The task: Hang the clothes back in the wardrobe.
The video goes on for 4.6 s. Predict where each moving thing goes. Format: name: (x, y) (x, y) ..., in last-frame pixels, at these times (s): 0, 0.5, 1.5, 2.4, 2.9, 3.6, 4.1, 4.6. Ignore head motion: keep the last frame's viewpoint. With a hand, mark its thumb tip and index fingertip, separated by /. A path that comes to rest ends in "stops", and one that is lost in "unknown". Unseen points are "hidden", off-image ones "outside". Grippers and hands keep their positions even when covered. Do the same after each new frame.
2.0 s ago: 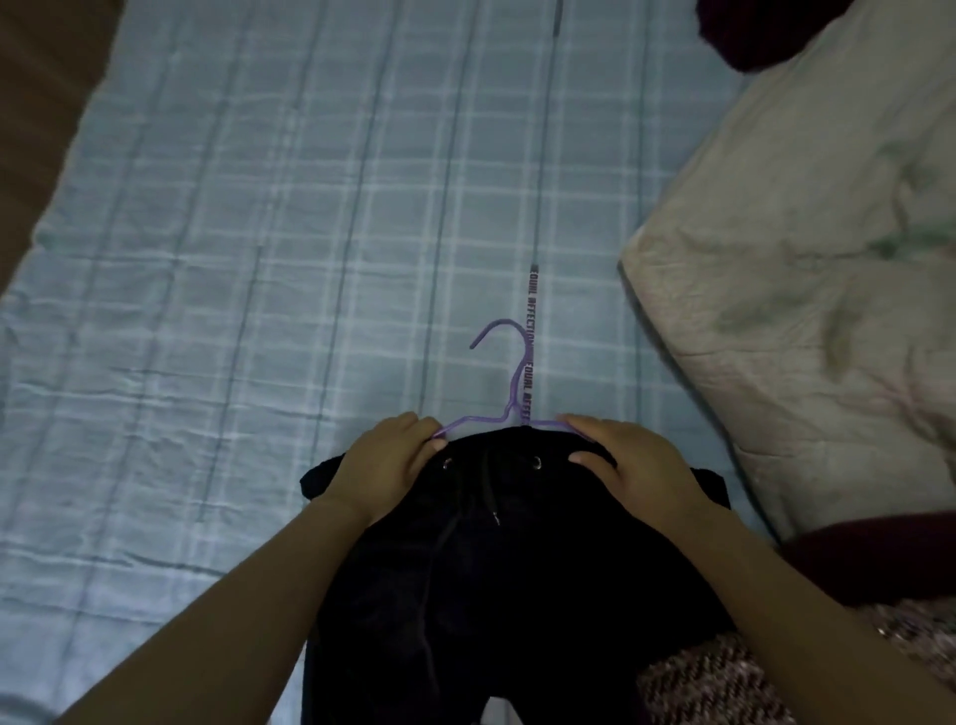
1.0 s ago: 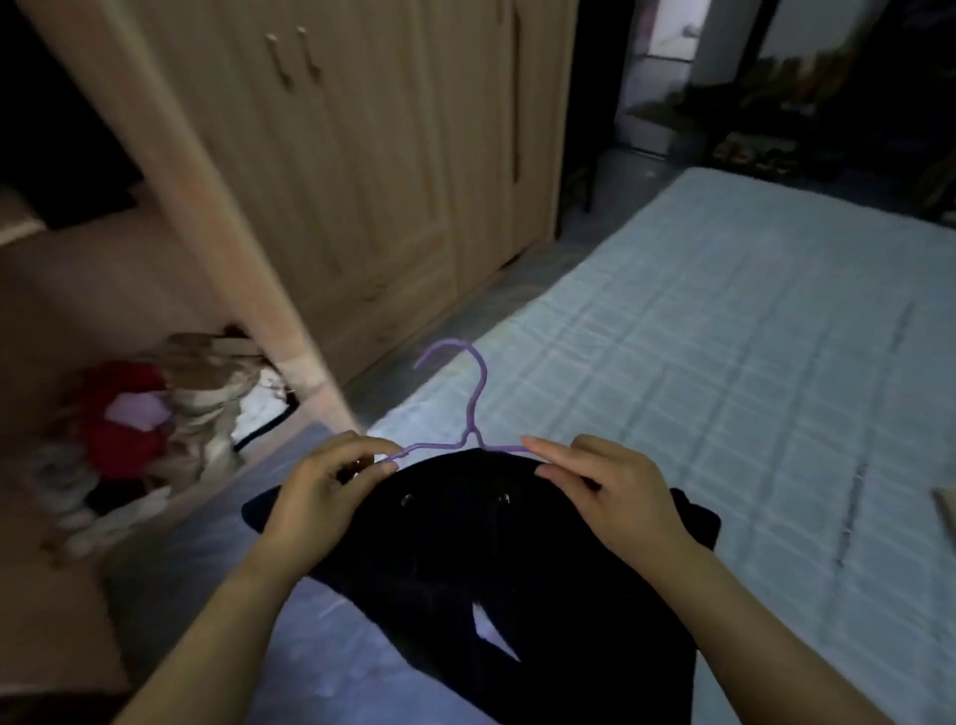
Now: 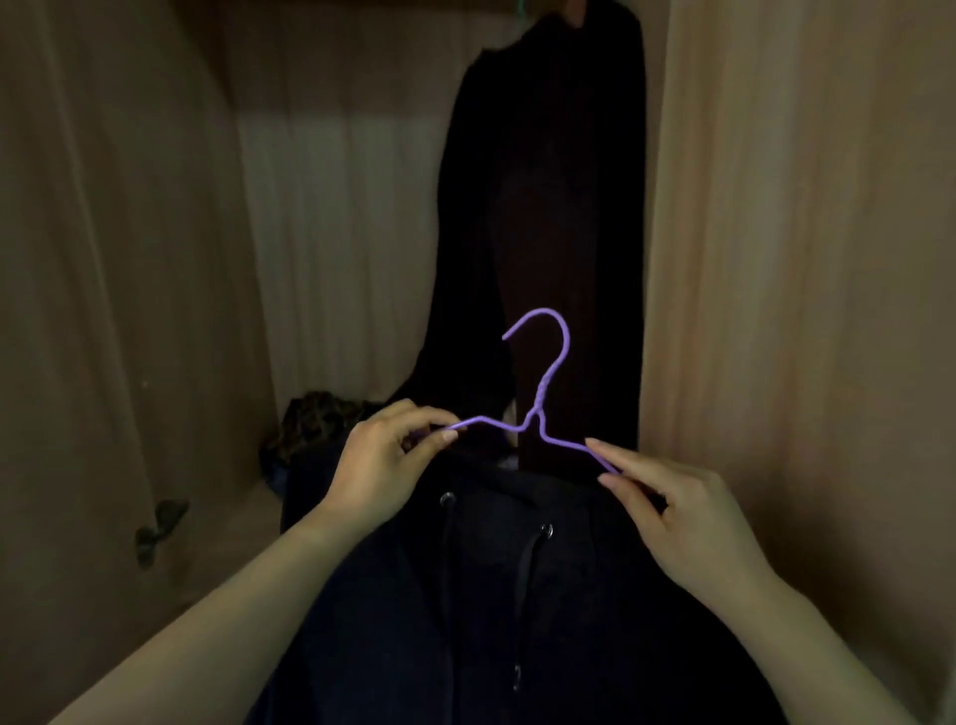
black drawstring pants on purple hanger: (500, 613) (460, 286) (500, 135) (479, 205) stops
left hand: (453, 436)/(464, 428) (426, 159)/(426, 160) (465, 91)/(459, 66) (461, 204)/(469, 180) (483, 365)/(495, 350) (501, 666)/(544, 662) unknown
right hand: (602, 483)/(592, 432) (510, 159)/(502, 143) outside (493, 182)/(508, 157) (510, 382)/(531, 376) (508, 719)/outside unknown

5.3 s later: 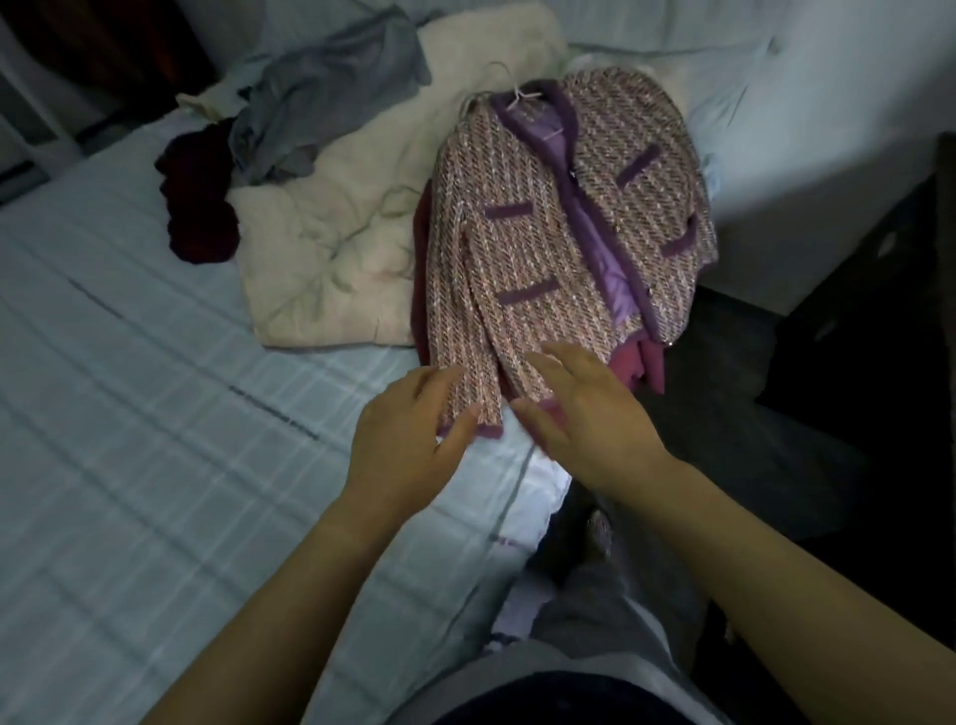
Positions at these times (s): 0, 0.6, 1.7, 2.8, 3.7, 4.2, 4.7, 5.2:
purple-trimmed tweed jacket on white hanger: (565, 247) (565, 247) (575, 231) outside hidden hidden hidden hidden
left hand: (472, 404)/(457, 372) (503, 136)/(488, 131) (498, 118)/(483, 114) outside unknown
right hand: (518, 397)/(529, 358) (552, 110)/(551, 101) (554, 92)/(548, 83) outside unknown

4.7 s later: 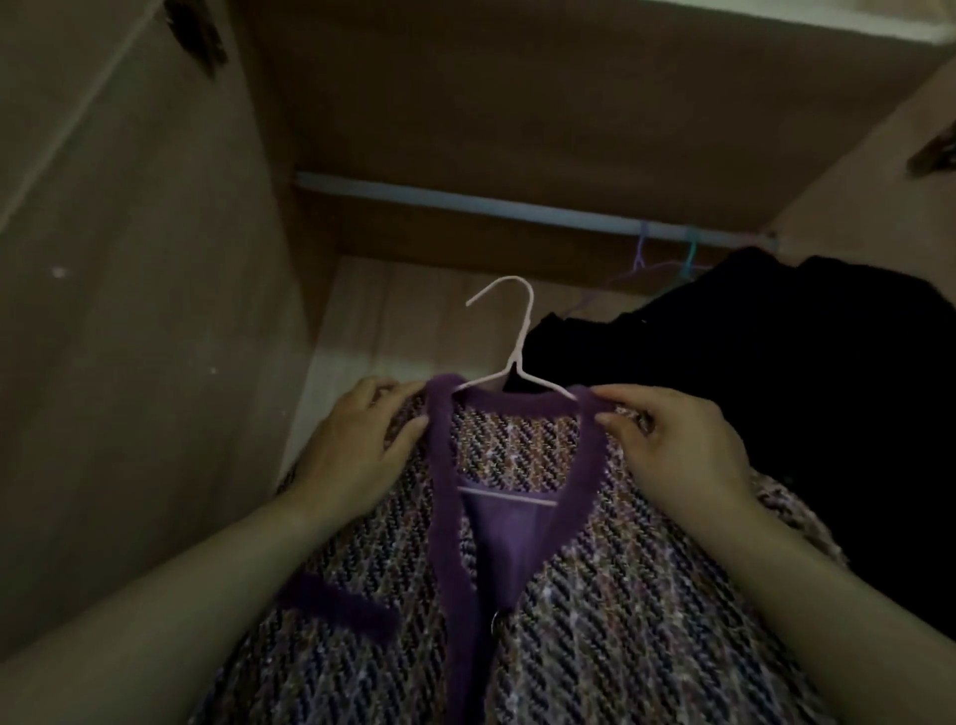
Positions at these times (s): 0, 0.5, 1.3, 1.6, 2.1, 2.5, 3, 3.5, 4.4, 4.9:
purple-trimmed tweed jacket on white hanger: (508, 590) (460, 401) (435, 418) stops
left hand: (425, 413)/(423, 380) (417, 322)/(416, 294) (394, 392)/(395, 357) (396, 470)/(391, 425) outside unknown
right hand: (597, 413)/(591, 389) (529, 258)/(526, 249) (441, 372)/(460, 350) (467, 509)/(491, 476) outside unknown

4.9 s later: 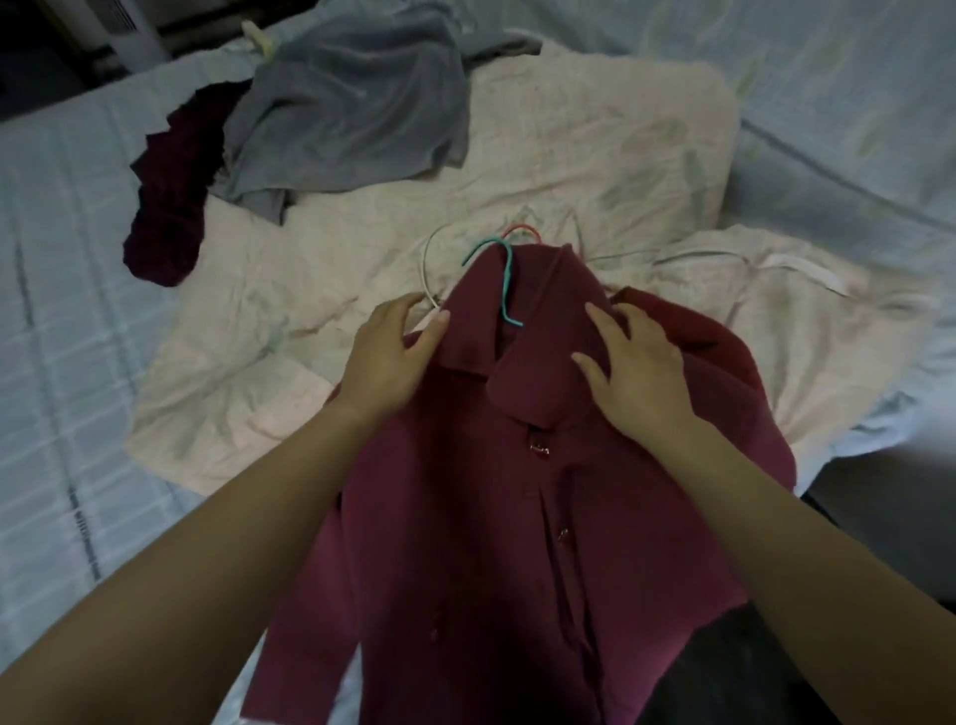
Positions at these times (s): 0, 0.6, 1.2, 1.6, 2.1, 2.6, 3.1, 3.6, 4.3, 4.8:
plum collared coat on teal hanger: (530, 508) (529, 537) (410, 718) outside outside hidden hidden hidden hidden hidden
left hand: (445, 317)/(424, 298) (455, 368)/(414, 362) outside unknown
right hand: (578, 353)/(595, 307) (560, 388)/(570, 345) outside/(252, 698) unknown

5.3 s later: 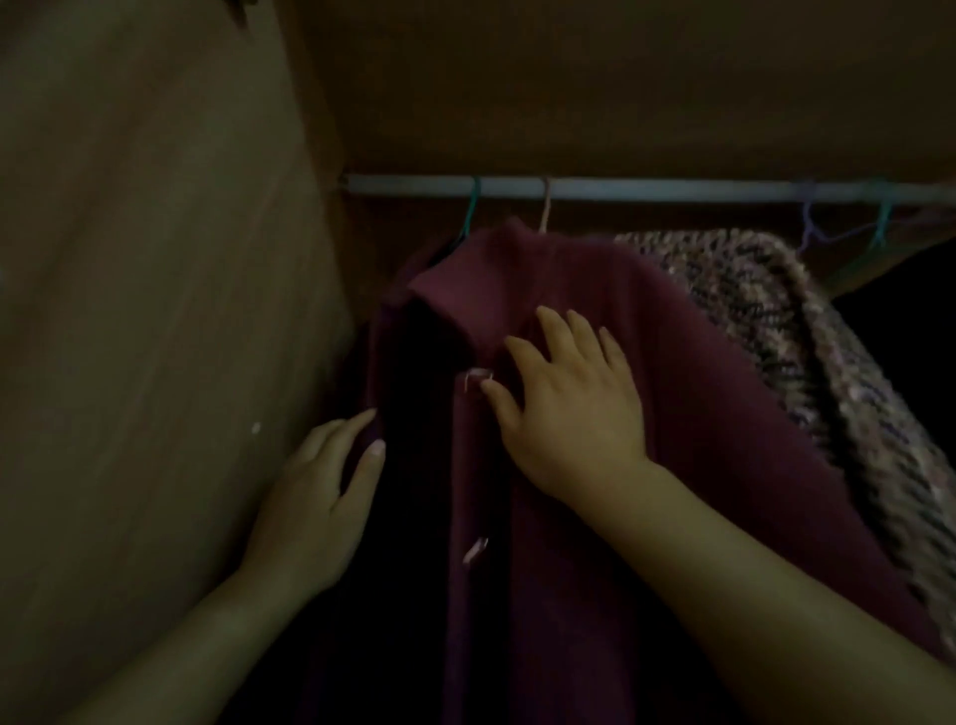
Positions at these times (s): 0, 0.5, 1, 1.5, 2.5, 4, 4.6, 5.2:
left hand: (382, 441)/(382, 406) outside unknown
right hand: (486, 373)/(505, 328) outside unknown

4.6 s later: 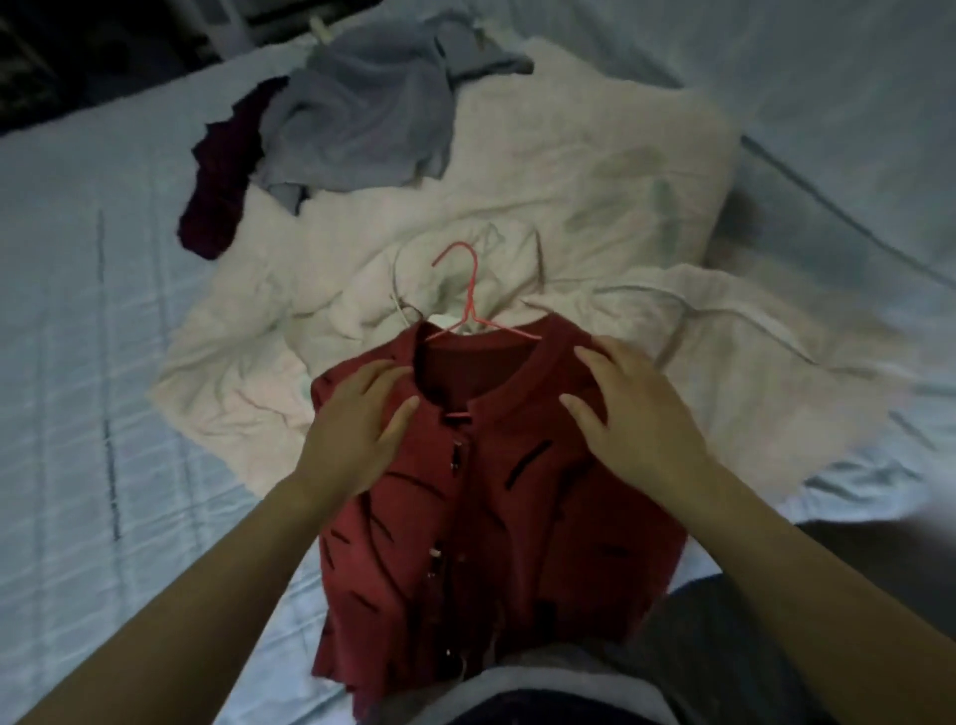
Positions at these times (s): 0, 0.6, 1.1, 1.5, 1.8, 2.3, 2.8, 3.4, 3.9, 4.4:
red cardigan with black dashes on orange hanger: (485, 516) (494, 502) (492, 530) (411, 662) outside outside outside hidden hidden hidden
left hand: (413, 398)/(406, 372) (432, 346)/(418, 341) (390, 392)/(379, 399) outside outside unknown
right hand: (563, 393)/(581, 349) (542, 350)/(536, 327) (527, 388)/(520, 369) (240, 722)/(230, 672) outside outside unknown

